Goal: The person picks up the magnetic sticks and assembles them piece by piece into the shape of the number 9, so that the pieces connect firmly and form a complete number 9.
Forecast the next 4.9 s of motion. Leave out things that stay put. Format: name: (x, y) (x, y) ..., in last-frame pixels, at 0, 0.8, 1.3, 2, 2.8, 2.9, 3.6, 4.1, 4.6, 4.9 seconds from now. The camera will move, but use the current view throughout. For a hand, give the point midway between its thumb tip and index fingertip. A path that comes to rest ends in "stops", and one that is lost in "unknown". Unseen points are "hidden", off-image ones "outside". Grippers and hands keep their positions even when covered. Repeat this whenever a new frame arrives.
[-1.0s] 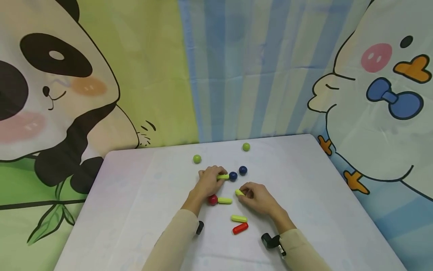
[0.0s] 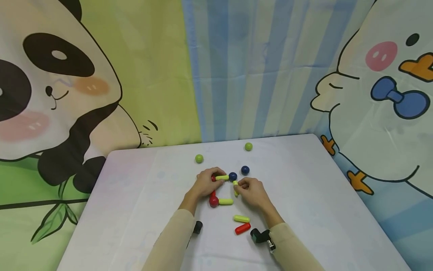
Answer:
dark blue magnetic ball: (245, 170) (245, 170) (245, 170) (245, 170) (245, 171) (246, 172) (250, 182) (248, 189) (244, 195) (241, 197)
left hand: (223, 179) (223, 177) (220, 174) (214, 186) (222, 200) stops
right hand: (234, 187) (234, 186) (237, 185) (243, 174) (241, 173) (241, 174) (245, 184) (245, 190) (241, 195) (238, 199)

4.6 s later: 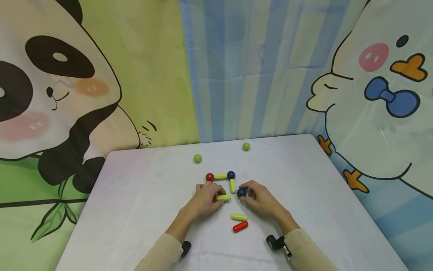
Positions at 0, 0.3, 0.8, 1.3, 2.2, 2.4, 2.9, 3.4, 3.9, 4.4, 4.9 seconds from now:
left hand: (223, 200) (222, 200) (223, 200) (227, 200) (225, 201) (225, 201) (225, 202) (225, 200) (221, 192) (213, 188) (214, 188)
right hand: (239, 194) (236, 198) (233, 199) (233, 198) (231, 184) (231, 185) (231, 183) (230, 184) (230, 183) (231, 182) (234, 183)

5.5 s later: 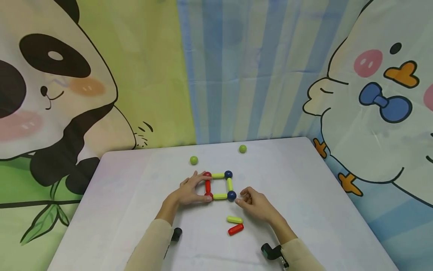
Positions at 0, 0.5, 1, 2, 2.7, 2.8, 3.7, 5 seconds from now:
yellow-green magnetic stick: (235, 220) (235, 220) (233, 219) (232, 208) (233, 204) (233, 205) (235, 199) (235, 199)
left hand: (210, 190) (210, 189) (210, 189) (210, 190) (209, 185) (208, 183) stops
right hand: (236, 199) (232, 213) (231, 222) (231, 210) (232, 207) (231, 206) (238, 174) (238, 152)

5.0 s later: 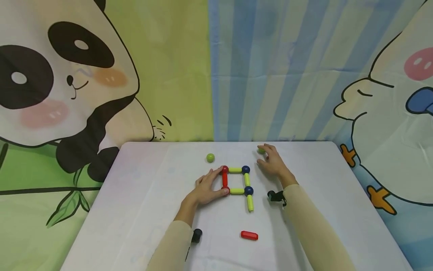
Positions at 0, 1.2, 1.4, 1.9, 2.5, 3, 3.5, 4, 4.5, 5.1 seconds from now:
green magnetic ball: (261, 150) (265, 172) (267, 178) (268, 190) (267, 203) (263, 210) (258, 215) (255, 218) stops
right hand: (257, 154) (261, 172) (262, 178) (264, 191) (264, 204) (260, 212) (257, 218) (254, 220) (253, 218) (253, 217)

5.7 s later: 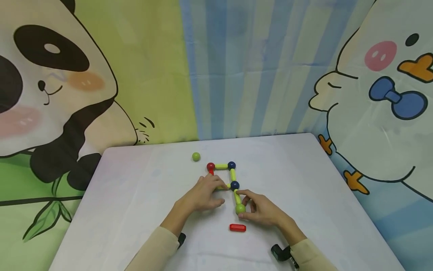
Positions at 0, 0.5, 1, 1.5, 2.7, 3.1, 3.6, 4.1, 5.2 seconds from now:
red magnetic stick: (237, 227) (237, 227) (237, 227) (238, 229) (227, 212) (227, 212) (227, 212) (227, 212) (224, 209)
green magnetic ball: (196, 157) (196, 157) (196, 157) (196, 157) (196, 157) (196, 157) (196, 157) (196, 157) (194, 169)
left hand: (224, 197) (226, 218) (231, 229) (233, 232) (223, 215) (222, 214) (208, 194) (197, 162) (195, 168)
right hand: (235, 206) (236, 204) (235, 204) (234, 204) (236, 205) (234, 205) (226, 210) (223, 213) (220, 213)

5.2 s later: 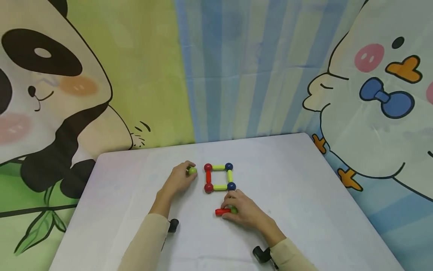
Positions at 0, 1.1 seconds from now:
green magnetic ball: (192, 172) (207, 208)
left hand: (193, 171) (207, 211)

